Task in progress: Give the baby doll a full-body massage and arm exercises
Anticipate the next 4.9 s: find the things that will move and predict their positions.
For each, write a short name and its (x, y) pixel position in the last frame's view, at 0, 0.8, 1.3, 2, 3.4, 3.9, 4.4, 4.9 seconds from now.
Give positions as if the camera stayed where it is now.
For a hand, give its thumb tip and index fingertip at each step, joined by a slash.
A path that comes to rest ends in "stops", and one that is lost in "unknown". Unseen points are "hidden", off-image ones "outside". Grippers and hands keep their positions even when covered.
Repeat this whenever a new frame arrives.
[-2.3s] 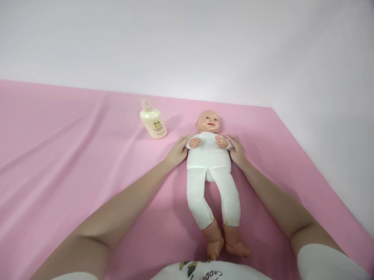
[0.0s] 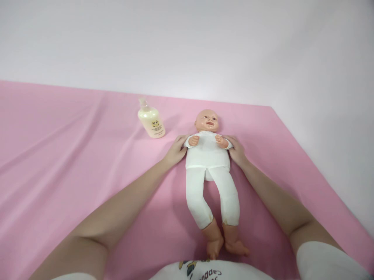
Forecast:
left hand: (185, 147)/(193, 136) (182, 135)/(182, 134) (181, 135)/(181, 134) (190, 148)/(193, 138) unknown
right hand: (227, 147)/(220, 138) (230, 141)/(230, 136) (232, 139)/(235, 131) (225, 146)/(220, 140) (231, 139)/(233, 133) (230, 140)/(232, 133) (226, 147)/(219, 139) (227, 142)/(227, 135)

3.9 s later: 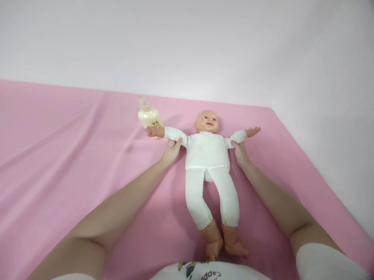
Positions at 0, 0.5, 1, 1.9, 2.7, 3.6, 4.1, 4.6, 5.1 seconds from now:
right hand: (230, 141)/(232, 134) (226, 148)/(219, 140) (227, 143)/(227, 136) (240, 136)/(252, 128) (227, 146)/(221, 135) (239, 137)/(246, 130) (234, 140)/(245, 130) (232, 143)/(232, 129) (229, 146)/(222, 135)

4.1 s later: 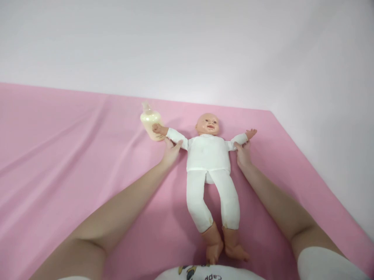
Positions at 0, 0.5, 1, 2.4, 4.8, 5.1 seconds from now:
left hand: (180, 139)/(173, 132) (188, 144)/(190, 134) (189, 146)/(195, 137) (180, 139)/(176, 133) (182, 140)/(181, 136) (187, 147)/(194, 138)
right hand: (234, 143)/(245, 133) (232, 145)/(232, 132) (229, 148)/(222, 138) (236, 144)/(241, 133) (232, 142)/(240, 130) (228, 148)/(222, 138)

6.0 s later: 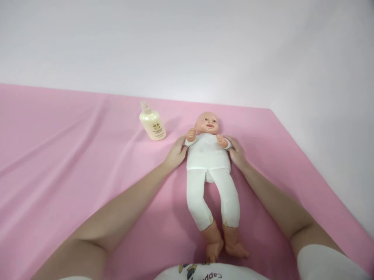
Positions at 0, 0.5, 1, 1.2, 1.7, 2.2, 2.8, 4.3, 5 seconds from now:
left hand: (186, 145)/(191, 135) (184, 142)/(179, 134) (186, 142)/(183, 135) (187, 146)/(192, 138) (187, 149)/(196, 139) unknown
right hand: (228, 146)/(223, 137) (234, 141)/(236, 134) unknown

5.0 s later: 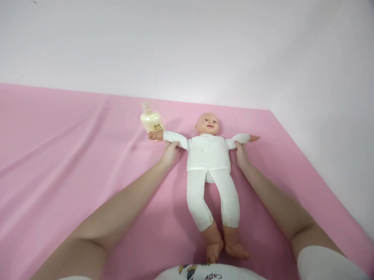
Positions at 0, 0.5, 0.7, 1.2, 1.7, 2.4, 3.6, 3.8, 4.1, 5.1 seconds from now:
left hand: (180, 143)/(176, 135) (181, 139)/(176, 135) (181, 139)/(176, 136) (188, 151)/(195, 138) (189, 146)/(188, 140) (180, 140)/(177, 136) (194, 150)/(196, 140) (192, 148)/(192, 139) (184, 141)/(180, 137) (182, 144)/(177, 136)
right hand: (234, 141)/(235, 136) (231, 143)/(236, 133) (230, 143)/(235, 131) (227, 149)/(220, 140) (229, 147)/(227, 138) (235, 143)/(236, 139) (225, 148)/(222, 140) (226, 145)/(228, 135) (240, 138)/(250, 130) (233, 141)/(247, 124)

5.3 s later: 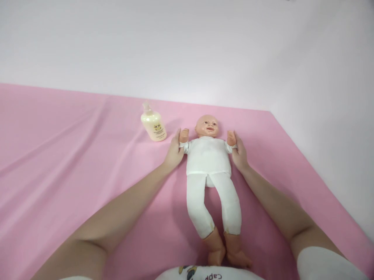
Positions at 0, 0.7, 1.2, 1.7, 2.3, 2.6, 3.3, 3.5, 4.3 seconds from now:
left hand: (184, 147)/(183, 131) (188, 148)/(188, 135) (185, 142)/(176, 138) unknown
right hand: (231, 146)/(232, 132) (229, 151)/(224, 138) (234, 142)/(242, 136) (231, 144)/(247, 133) (229, 148)/(225, 139) (228, 150)/(220, 142) (230, 145)/(233, 136) (233, 143)/(239, 134) (229, 144)/(234, 132)

